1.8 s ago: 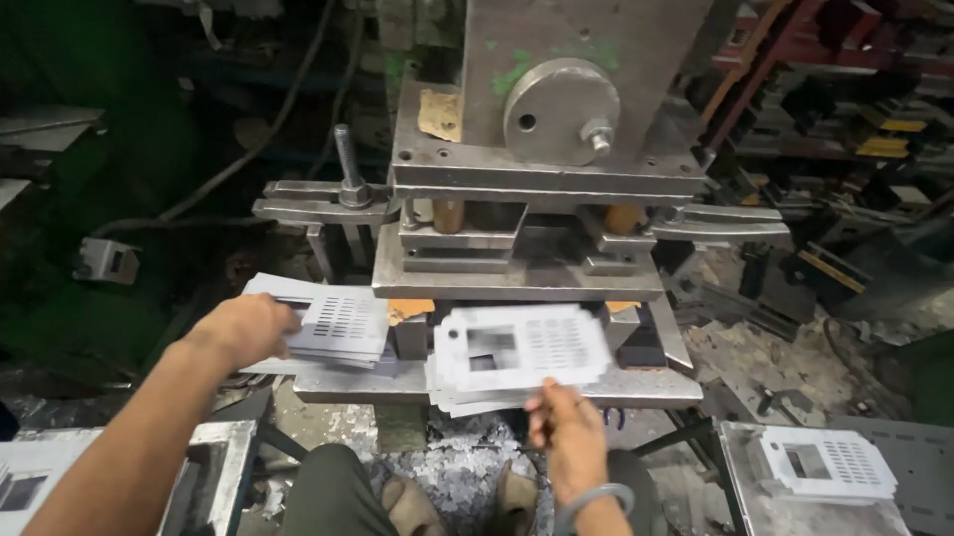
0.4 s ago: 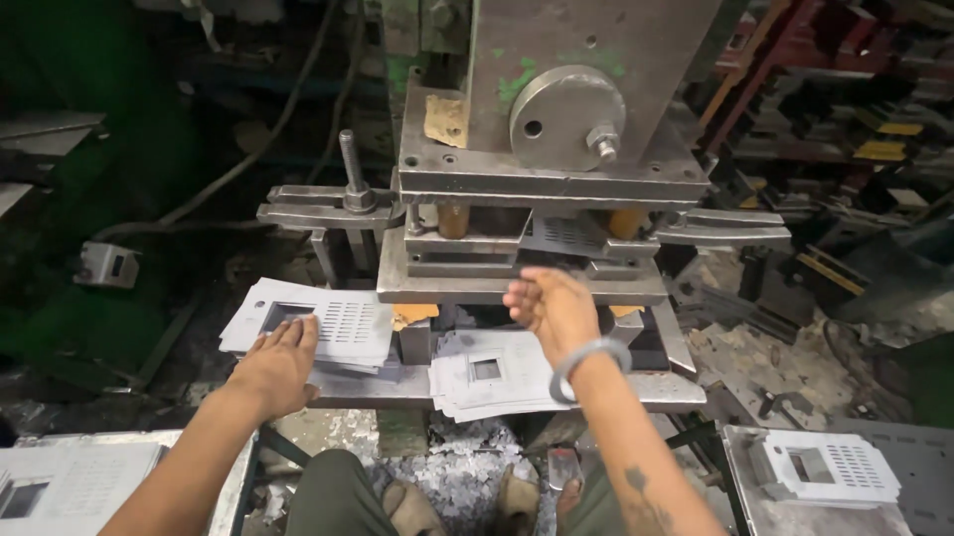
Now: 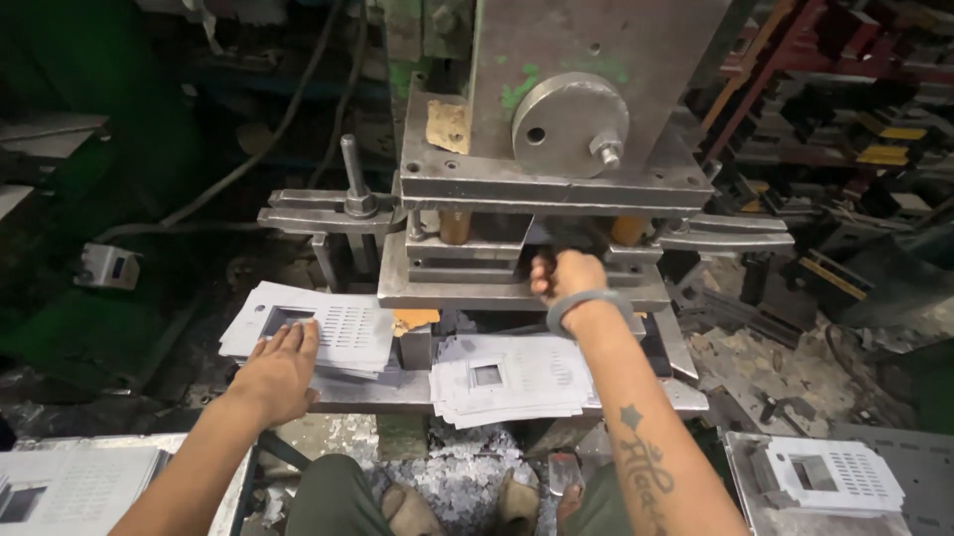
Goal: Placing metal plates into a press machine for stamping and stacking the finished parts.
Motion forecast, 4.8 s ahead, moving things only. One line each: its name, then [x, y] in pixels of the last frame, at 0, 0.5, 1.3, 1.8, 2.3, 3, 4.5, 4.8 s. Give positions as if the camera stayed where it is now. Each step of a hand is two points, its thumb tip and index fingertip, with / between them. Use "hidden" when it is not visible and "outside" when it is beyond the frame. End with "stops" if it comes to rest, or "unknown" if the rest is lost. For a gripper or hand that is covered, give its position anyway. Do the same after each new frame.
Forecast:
slotted metal plate with window: [546, 238] [543, 237] [538, 248] [531, 303] [508, 373] stops
slotted metal plate with window: [310, 326] [310, 326] [310, 326] [310, 324] [291, 414] [542, 303] [537, 233] [537, 230]
left hand: [312, 395]/[308, 323] [305, 377]/[310, 321] [267, 371]/[299, 328] [287, 365]/[291, 344] [267, 464]/[267, 430] [351, 364]/[325, 316] [315, 402]/[302, 330] [315, 404]/[302, 330]
right hand: [557, 256]/[547, 257] [547, 262]/[536, 255] [544, 264]/[532, 254] [568, 338]/[556, 348] [494, 464]/[485, 471] [575, 312]/[562, 314] [544, 258]/[535, 252] [549, 257]/[540, 249]

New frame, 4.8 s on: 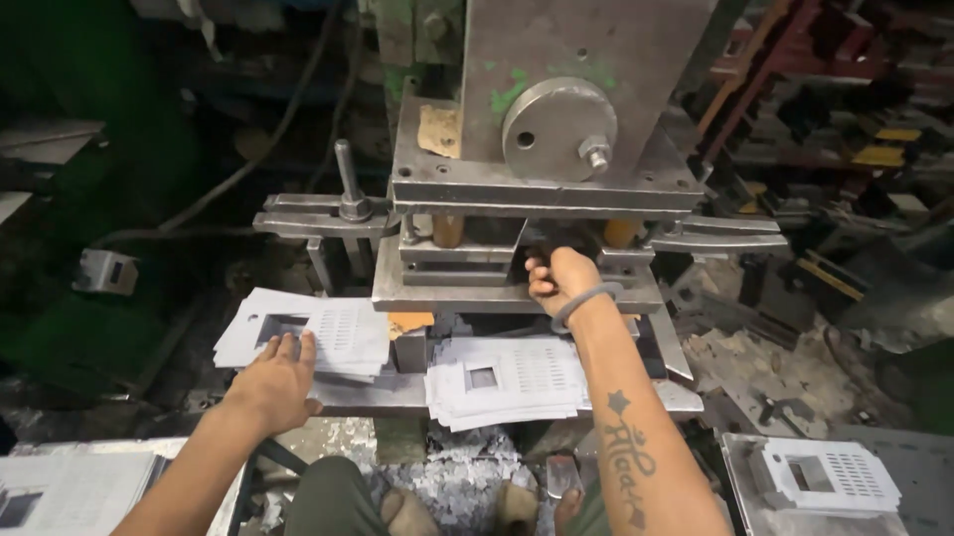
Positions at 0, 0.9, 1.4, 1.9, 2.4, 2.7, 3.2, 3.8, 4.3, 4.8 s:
slotted metal plate with window: [537, 238] [541, 242] [540, 261] [524, 368] [513, 382] stops
slotted metal plate with window: [304, 332] [304, 332] [304, 332] [313, 325] [366, 438] [474, 388] [546, 244] [546, 243] [543, 242] [539, 248]
left hand: [316, 410]/[304, 335] [309, 399]/[308, 334] [289, 373]/[307, 337] [278, 359]/[301, 333] [328, 508]/[346, 460] [402, 445]/[411, 379] [332, 410]/[320, 327] [333, 409]/[319, 328] [333, 410]/[317, 330] [329, 401]/[317, 330]
right hand: [549, 265]/[540, 257] [542, 261]/[534, 262] [549, 262]/[539, 253] [553, 403]/[547, 416] [427, 516]/[418, 500] [504, 416]/[488, 419] [554, 295]/[539, 295] [560, 267]/[550, 261] [552, 271]/[545, 267] [548, 269]/[540, 269]

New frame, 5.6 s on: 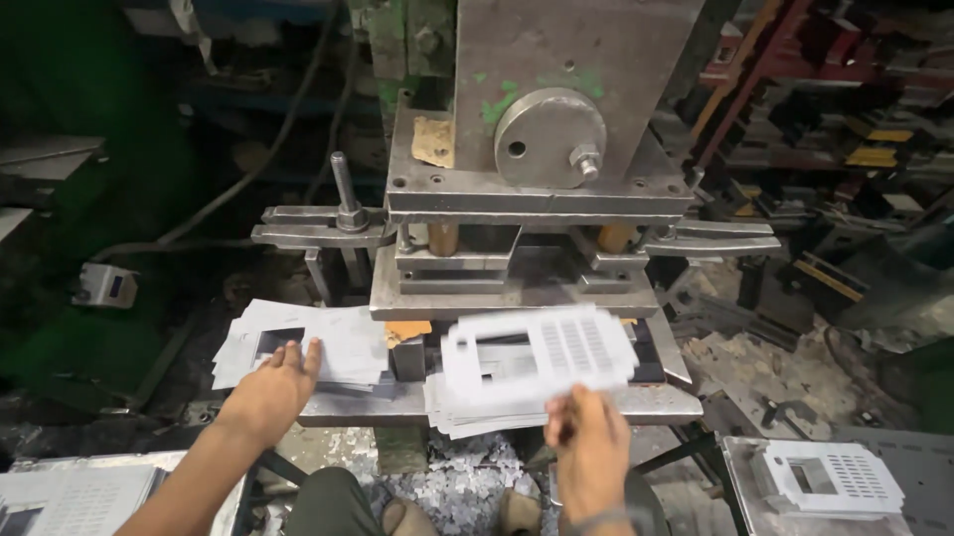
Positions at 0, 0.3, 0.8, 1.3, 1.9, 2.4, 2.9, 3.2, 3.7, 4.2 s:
slotted metal plate with window: [537, 353] [506, 377] stops
slotted metal plate with window: [303, 342] [303, 348] [409, 436] [493, 276] [499, 289] [536, 249] [530, 244] [531, 243] [535, 241] [530, 255]
left hand: [284, 385]/[309, 339] [260, 392]/[291, 360] [395, 509]/[403, 455] [318, 409]/[294, 349] [311, 414]/[296, 349] [313, 416]/[296, 350] [312, 416]/[294, 348] [312, 420]/[295, 349] [300, 422]/[299, 348] [292, 415]/[295, 348]
right hand: [583, 389]/[568, 402] [547, 413]/[530, 430] [447, 462]/[438, 450] [576, 294]/[561, 298] [533, 303]/[529, 323] [526, 271]/[516, 268] [548, 260]/[540, 263] stops

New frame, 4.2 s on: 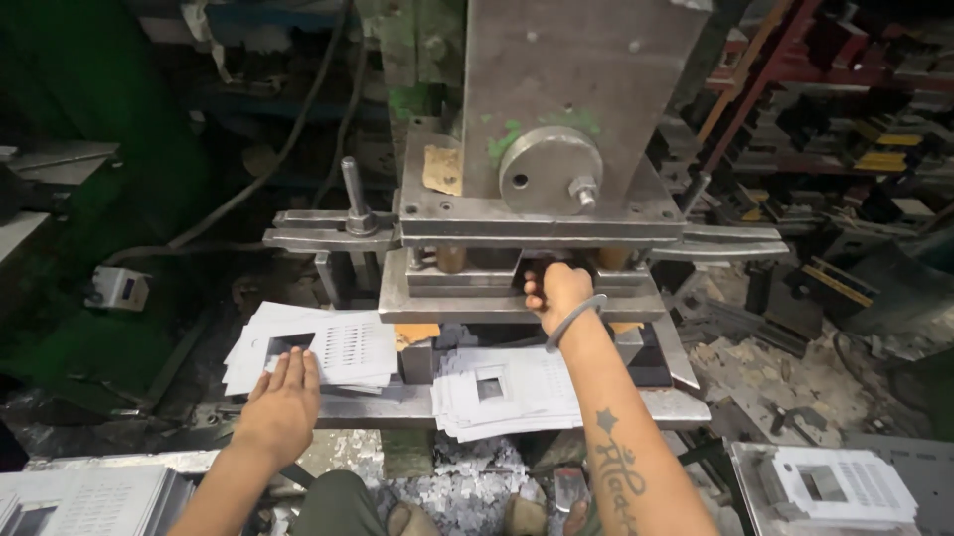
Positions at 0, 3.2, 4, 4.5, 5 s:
slotted metal plate with window: [537, 264] [510, 391] stops
slotted metal plate with window: [312, 347] [375, 458] [533, 314] [547, 259] [541, 253]
left hand: [301, 420]/[304, 354] [356, 533]/[336, 492] [353, 422]/[330, 360] [342, 449]/[333, 362] [343, 451]/[332, 364]

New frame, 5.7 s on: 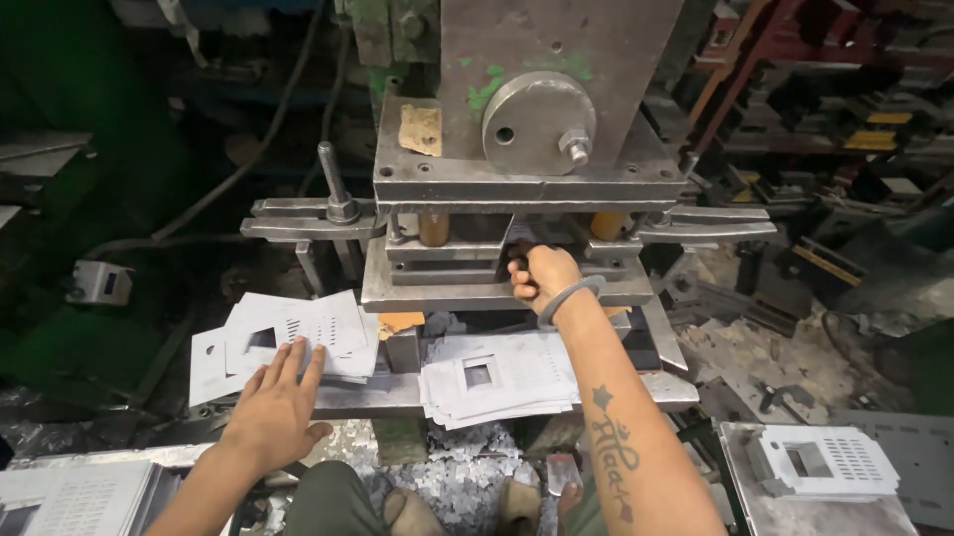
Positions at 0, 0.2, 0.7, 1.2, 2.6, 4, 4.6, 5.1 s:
slotted metal plate with window: [525, 234] [525, 242] [528, 245] [503, 374] [503, 374] [503, 374] hidden hidden
slotted metal plate with window: [295, 333] [295, 333] [295, 333] [310, 352] [527, 237] [526, 239] [501, 374] [501, 374]
slotted metal plate with window: hidden hidden hidden hidden [292, 337] [292, 337] [309, 357] [480, 369]
left hand: [327, 431]/[315, 348] [323, 425]/[315, 349] [304, 400]/[315, 355] [303, 400]/[342, 359] [338, 421]/[335, 337] [331, 392]/[333, 335] [309, 394]/[324, 364] [406, 436]/[430, 358]
right hand: [523, 251]/[517, 255] [525, 252]/[519, 255] [530, 265]/[527, 272] [508, 423]/[500, 427] [522, 252]/[514, 267] [535, 250]/[530, 256] [504, 429]/[496, 437] [555, 379]/[536, 389]

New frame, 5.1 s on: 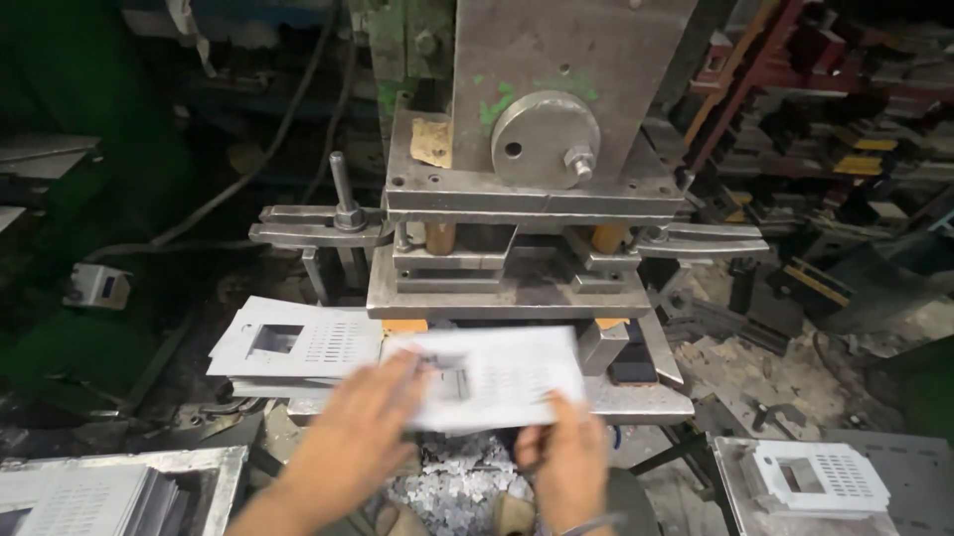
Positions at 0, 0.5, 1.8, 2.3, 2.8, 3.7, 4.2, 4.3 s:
slotted metal plate with window: [480, 378] [524, 272] [525, 258] [529, 252] [525, 249] [503, 378] stops
slotted metal plate with window: [295, 339] [295, 339] [295, 339] [295, 339] [291, 378] [426, 410] [535, 247] [535, 247]
left hand: [406, 443]/[432, 367] [334, 430]/[328, 343] [328, 403]/[328, 342] [312, 388]/[321, 350] [284, 419]/[315, 378] [445, 453]/[463, 397] [342, 414]/[329, 337] [341, 423]/[330, 346]
right hand: [553, 390]/[534, 400] [557, 319]/[548, 326] [537, 274]/[534, 264] [528, 280]/[524, 280] [535, 249]/[530, 245] [482, 414]/[464, 428] [571, 300]/[554, 305] [557, 302]/[541, 305]

